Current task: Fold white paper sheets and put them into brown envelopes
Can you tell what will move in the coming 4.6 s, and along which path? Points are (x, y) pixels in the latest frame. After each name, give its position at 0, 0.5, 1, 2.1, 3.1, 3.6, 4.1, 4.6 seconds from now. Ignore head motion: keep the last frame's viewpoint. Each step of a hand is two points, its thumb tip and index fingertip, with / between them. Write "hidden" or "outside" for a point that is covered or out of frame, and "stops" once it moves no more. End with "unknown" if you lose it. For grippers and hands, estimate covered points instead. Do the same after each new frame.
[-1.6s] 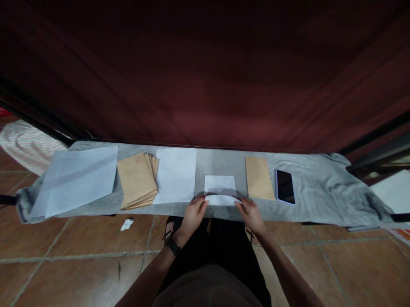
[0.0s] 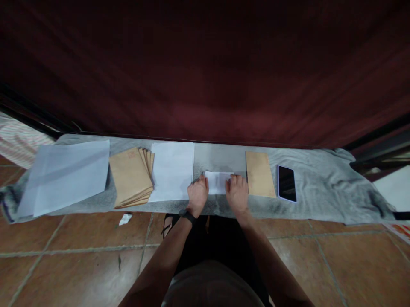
folded white paper sheet: (218, 183) (218, 182) (219, 182) (219, 183) (219, 183) (218, 173) (222, 182) (221, 185)
left hand: (205, 181)/(202, 180) (205, 180)/(202, 180) (225, 190)/(219, 178) (214, 189)/(207, 177) (206, 190)/(205, 180) (211, 177)/(211, 173) (209, 187)/(204, 170) (206, 185)/(205, 169)
right hand: (227, 182)/(230, 177) (218, 191)/(219, 179) (221, 193)/(219, 180) (228, 186)/(232, 174) (218, 197)/(222, 184) (224, 188)/(220, 182) (227, 192)/(220, 194) (219, 199)/(219, 186)

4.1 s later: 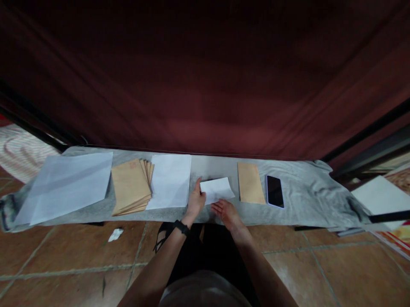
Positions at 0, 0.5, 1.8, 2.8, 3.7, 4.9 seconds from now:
left hand: (204, 194)/(200, 179) (201, 193)/(201, 178) (213, 198)/(213, 186) (207, 202)/(203, 189) (205, 217)/(202, 203) (211, 205)/(208, 191)
right hand: (221, 198)/(214, 201) (213, 206)/(213, 194) (213, 195)/(212, 185) (219, 194)/(224, 183) (221, 211)/(225, 196) (219, 210)/(222, 196)

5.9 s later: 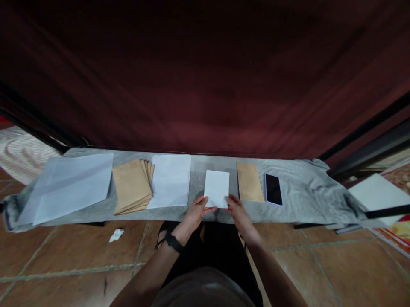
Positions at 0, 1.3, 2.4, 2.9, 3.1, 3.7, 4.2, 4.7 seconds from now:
left hand: (210, 197)/(211, 198) (213, 192)/(211, 181) (220, 220)/(224, 203) (219, 221)/(218, 205) (219, 222)/(218, 206) (214, 224)/(212, 208) stops
right hand: (227, 198)/(225, 195) (227, 200)/(224, 199) (227, 200)/(226, 201) (215, 205)/(213, 195) (216, 205)/(217, 193) (208, 196)/(208, 187) (208, 189)/(205, 181) (211, 185)/(206, 182)

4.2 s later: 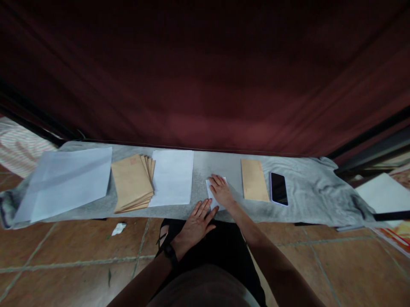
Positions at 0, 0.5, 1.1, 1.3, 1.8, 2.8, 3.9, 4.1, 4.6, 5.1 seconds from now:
folded white paper sheet: (218, 193) (219, 195) (208, 190) (212, 185) (216, 191) (219, 188) (205, 193) stops
brown envelope: (132, 181) (132, 181) (132, 181) (132, 181) (132, 181) (132, 181) (132, 181) (130, 179) (121, 184) (151, 176)
left hand: (215, 225)/(218, 208) (215, 222)/(218, 208) (204, 198)/(195, 183) (200, 191)/(204, 179) (204, 206)/(211, 192) (214, 202)/(217, 188) (170, 191)/(161, 179) (133, 183)/(111, 183) (111, 190)/(104, 193) (161, 188)/(153, 193)
right hand: (211, 187)/(208, 179) (214, 183)/(209, 180) (214, 175)/(209, 173) (222, 176)/(218, 177) (220, 202)/(216, 194) (216, 198)/(216, 186) (213, 199)/(213, 187) stops

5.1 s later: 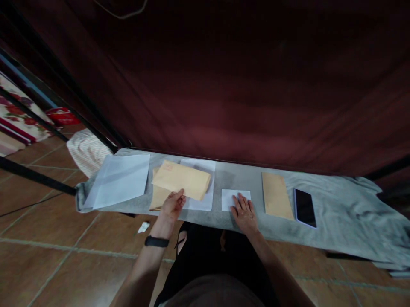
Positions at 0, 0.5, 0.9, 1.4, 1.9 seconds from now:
brown envelope: (182, 180) (212, 190) (215, 194) (217, 198) (218, 203)
left hand: (190, 192)/(183, 195) (213, 200)/(205, 203) (213, 201)/(206, 204) (223, 216)/(221, 204) (222, 222)/(228, 193)
right hand: (233, 209)/(234, 197) (234, 200)/(230, 199) (231, 203)/(228, 202) (234, 206)/(231, 202) (236, 209)/(233, 206)

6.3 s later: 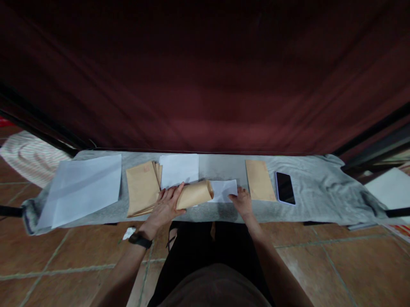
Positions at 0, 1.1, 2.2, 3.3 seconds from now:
folded white paper sheet: (223, 191) (227, 193) (228, 193) (233, 193)
brown envelope: (186, 196) (189, 197) (205, 198) (209, 198)
left hand: (184, 207)/(183, 184) (188, 209)/(187, 185) (202, 212)/(202, 184) (204, 211)/(206, 184)
right hand: (231, 196)/(235, 192) (237, 196)/(234, 194) (227, 198)/(222, 200) (231, 199)/(232, 193)

